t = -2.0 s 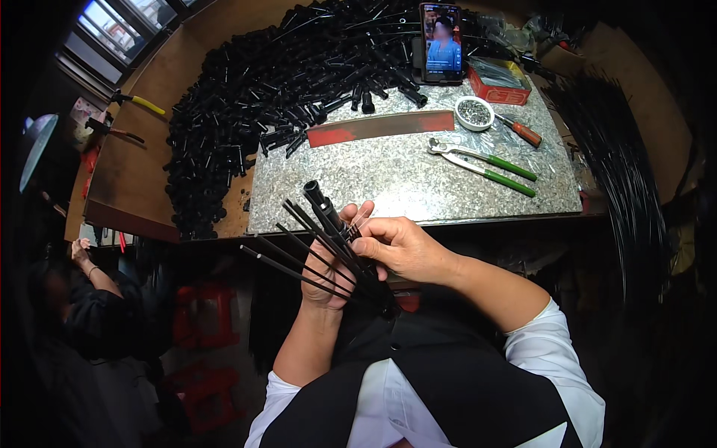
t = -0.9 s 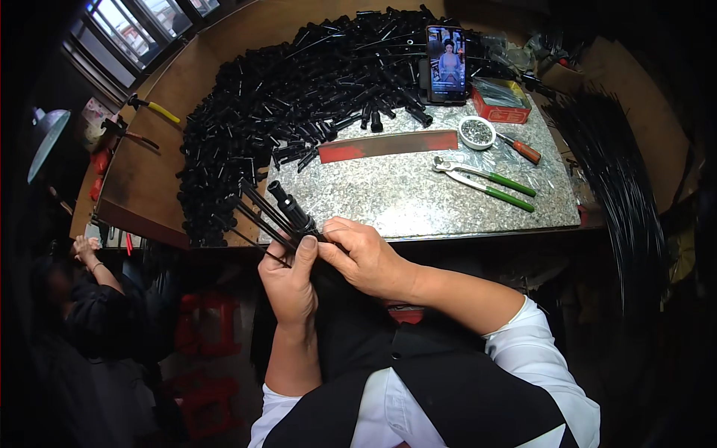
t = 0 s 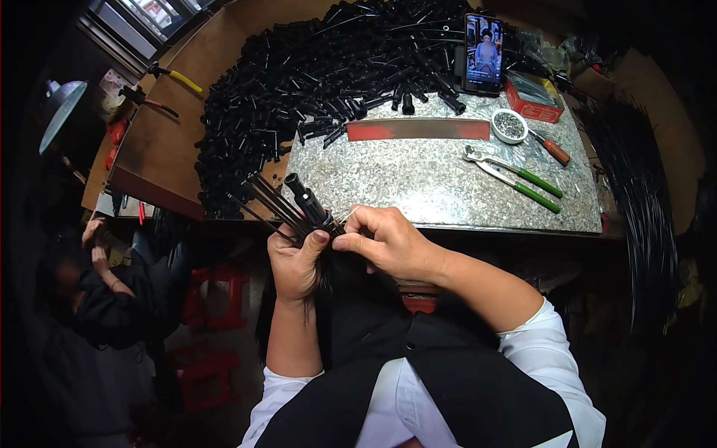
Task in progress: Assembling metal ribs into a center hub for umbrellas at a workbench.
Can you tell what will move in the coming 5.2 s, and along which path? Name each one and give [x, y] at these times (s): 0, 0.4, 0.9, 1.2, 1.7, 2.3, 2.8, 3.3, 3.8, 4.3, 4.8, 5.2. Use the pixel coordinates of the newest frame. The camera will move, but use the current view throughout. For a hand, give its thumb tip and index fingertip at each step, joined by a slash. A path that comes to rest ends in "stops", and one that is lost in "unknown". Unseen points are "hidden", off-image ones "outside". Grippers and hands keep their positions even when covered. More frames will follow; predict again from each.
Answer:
bundle of black umbrella ribs with runner: [319, 226] [323, 230] [300, 215] [293, 221] [297, 230] [314, 232] [315, 237] [321, 246] [330, 238] [343, 245] [339, 243] [358, 243]
green-handled pincers: [511, 176] [511, 176] [511, 176] [511, 176] [511, 176] [512, 171] [508, 172] [448, 210] [429, 222] [428, 278] [432, 247] [438, 250]
left hand: [323, 228]/[318, 215] [324, 236]/[326, 210] [328, 215]/[299, 196] [319, 224]/[305, 210] [324, 229]/[314, 220] [344, 229]/[333, 219] [349, 230]/[339, 228] [371, 269]/[337, 230] [378, 261]/[352, 219] [375, 291]/[371, 233] [377, 270]/[367, 236] [397, 288]/[380, 242]
right hand: [337, 242]/[359, 243] [340, 244]/[359, 245] [325, 226]/[343, 227] [327, 236]/[338, 234] [330, 243]/[341, 240] [509, 184]/[521, 175] [515, 190]/[527, 185] [468, 212]/[487, 195] [452, 218]/[461, 201] [448, 307]/[449, 289] [448, 276]/[443, 228] [460, 278]/[442, 250]

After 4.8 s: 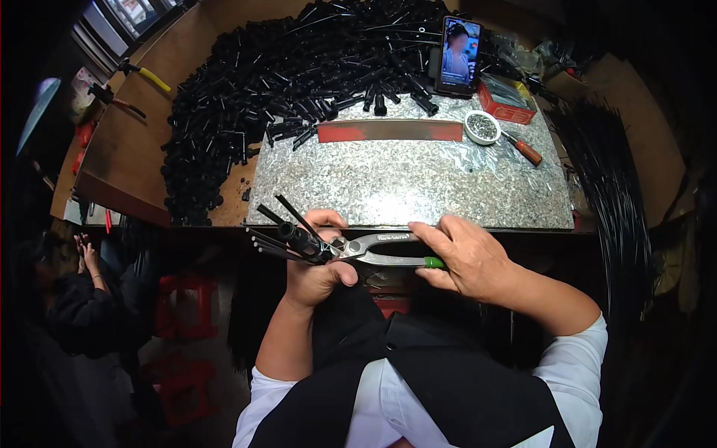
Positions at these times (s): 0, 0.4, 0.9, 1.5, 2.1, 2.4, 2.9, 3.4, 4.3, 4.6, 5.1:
bundle of black umbrella ribs with runner: [314, 249] [333, 247] [319, 243] [340, 249] [307, 232] [311, 228] [312, 219] [297, 231] [316, 264] [329, 259] [328, 247]
green-handled pincers: [409, 249] [412, 254] [405, 257] [424, 254] [410, 224] [405, 215] [404, 216] [394, 243] [411, 275] [418, 286] [418, 263]
left hand: [356, 276]/[341, 241] [375, 292]/[354, 245] [352, 282]/[343, 232] [385, 290]/[348, 234] [314, 267]/[328, 230] [326, 262]/[335, 226] [343, 233]/[331, 221] [327, 247]/[316, 226] [352, 301]/[332, 260] [361, 297]/[354, 254] [364, 274]/[359, 237]
right hand: [425, 277]/[419, 230] [439, 279]/[418, 252] [426, 279]/[434, 262] [456, 251]/[464, 238] [440, 223]/[458, 202] [436, 205]/[461, 188] [436, 208]/[459, 205] [410, 251]/[430, 242] [430, 300]/[451, 271] [445, 321]/[441, 304] [452, 291]/[452, 252]

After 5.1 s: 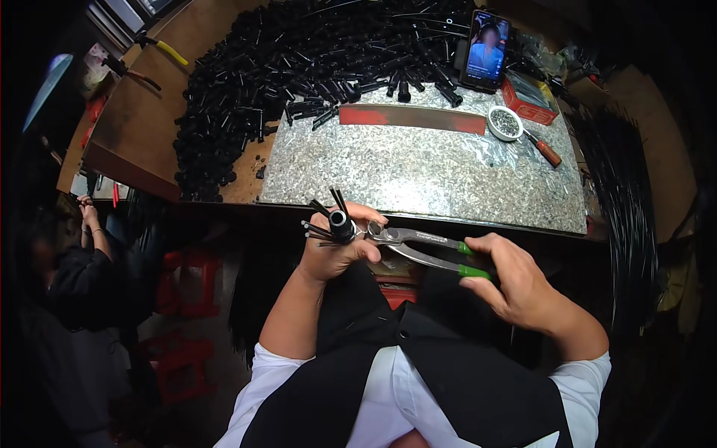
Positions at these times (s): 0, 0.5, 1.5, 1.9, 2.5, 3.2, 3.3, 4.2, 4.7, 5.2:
bundle of black umbrella ribs with runner: [344, 230] [362, 247] [361, 225] [371, 229] [362, 226] [367, 222] [367, 222] [364, 224] [355, 220] [360, 239]
green-handled pincers: [439, 252] [454, 271] [447, 275] [451, 282] [442, 264] [441, 255] [441, 255] [437, 258] [549, 189] [489, 114]
left hand: [379, 261]/[376, 222] [383, 289]/[391, 238] [390, 266]/[395, 225] [395, 279]/[404, 242] [388, 275]/[395, 232] [400, 265]/[393, 211] [399, 265]/[393, 209] [389, 264]/[387, 213] [397, 245]/[379, 211] [402, 266]/[384, 220]
right hand: [467, 285]/[470, 244] [491, 292]/[486, 280] [472, 322]/[471, 286] [473, 314]/[470, 317] [458, 303]/[437, 275] [455, 278]/[434, 236] [455, 278]/[434, 236] [443, 280]/[430, 241] [520, 196]/[523, 184] [517, 130]/[515, 127]

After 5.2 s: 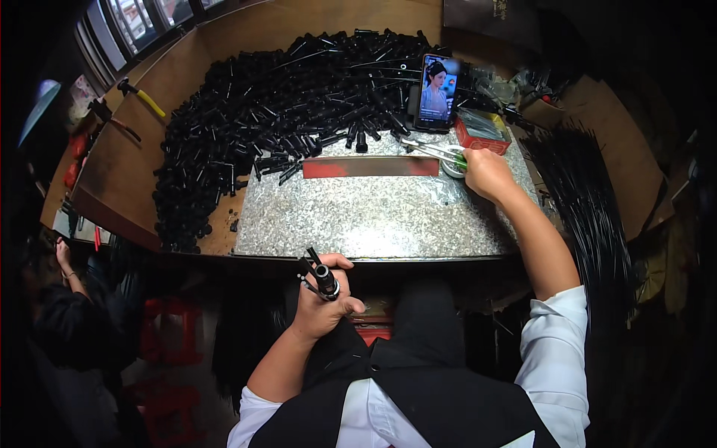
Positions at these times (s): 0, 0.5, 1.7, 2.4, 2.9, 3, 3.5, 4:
bundle of black umbrella ribs with runner: [327, 286] hidden [346, 289] [340, 290] [328, 288] [320, 285] [276, 287] [295, 287]
green-handled pincers: [444, 155] [435, 151] [437, 271] [425, 263] [408, 265] [390, 254] [373, 276] [383, 290]
right hand: [471, 166]/[470, 163] [457, 165]/[459, 157] [363, 298]/[368, 285] [362, 290]/[366, 282] [345, 296]/[353, 284] [339, 294]/[345, 279] [391, 300]/[367, 258] [409, 298]/[371, 276]

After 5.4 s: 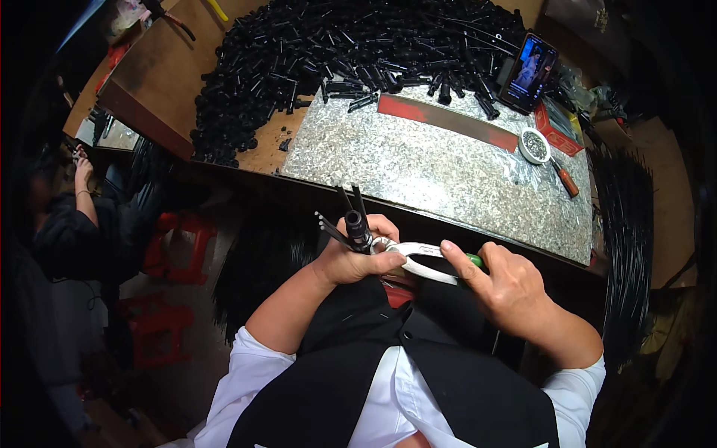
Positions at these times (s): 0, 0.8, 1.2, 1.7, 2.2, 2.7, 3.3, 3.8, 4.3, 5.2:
bundle of black umbrella ribs with runner: [360, 236] [287, 214] [442, 238] [416, 243] [408, 241] [449, 242] [438, 227] [435, 208] [448, 191] [458, 201]
green-handled pincers: [441, 263] [472, 187] stops
left hand: [401, 260]/[395, 246] [185, 200]/[252, 154] [264, 187]/[340, 166] [394, 237]/[379, 164] [416, 195]/[410, 171] [449, 196]/[450, 191] [428, 183]/[423, 177] [429, 160]/[427, 157] [249, 122]/[251, 120] [267, 143]/[263, 131]
right hand: [477, 276]/[449, 243] [446, 261]/[447, 225] [503, 288]/[482, 218] [395, 288]/[409, 279] [385, 294]/[408, 290] [445, 246]/[431, 225] [415, 223]/[438, 221] [417, 200]/[429, 207] [448, 175]/[444, 170] [452, 175]/[449, 176]

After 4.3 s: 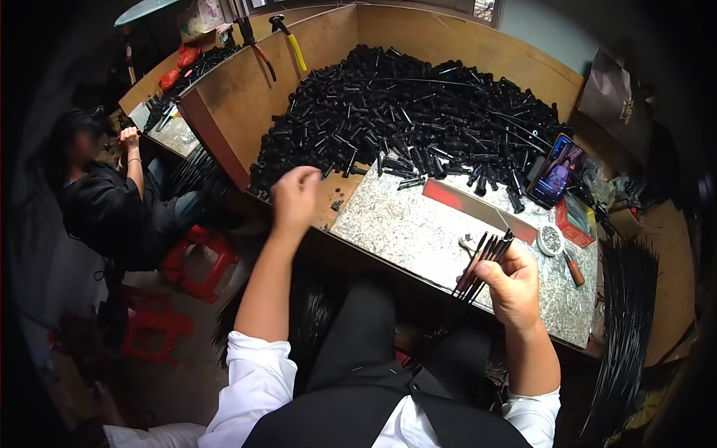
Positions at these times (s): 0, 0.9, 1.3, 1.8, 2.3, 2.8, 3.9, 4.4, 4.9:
bundle of black umbrella ribs with runner: [476, 274] [482, 283] [477, 281] [478, 280] [478, 282] [475, 284] [472, 287] [465, 328] [450, 281]
small round black hub: hidden hidden [451, 202] [482, 221] [489, 228] [485, 228] [482, 241] [470, 284] [453, 233]
left hand: [316, 175]/[317, 173] [323, 196]/[322, 185] [442, 203]/[449, 187] [472, 226]/[484, 204] [475, 236]/[494, 214] [481, 240]/[493, 215] [474, 249]/[492, 225] [472, 293]/[503, 251] [453, 250]/[462, 218]
right hand: [479, 263]/[476, 258] [482, 263]/[479, 263] [478, 261]/[473, 257] [481, 261]/[473, 249] [479, 263]/[471, 248] [470, 264]/[463, 253] [479, 274]/[457, 270] [451, 312]/[451, 305] [452, 265]/[460, 265]

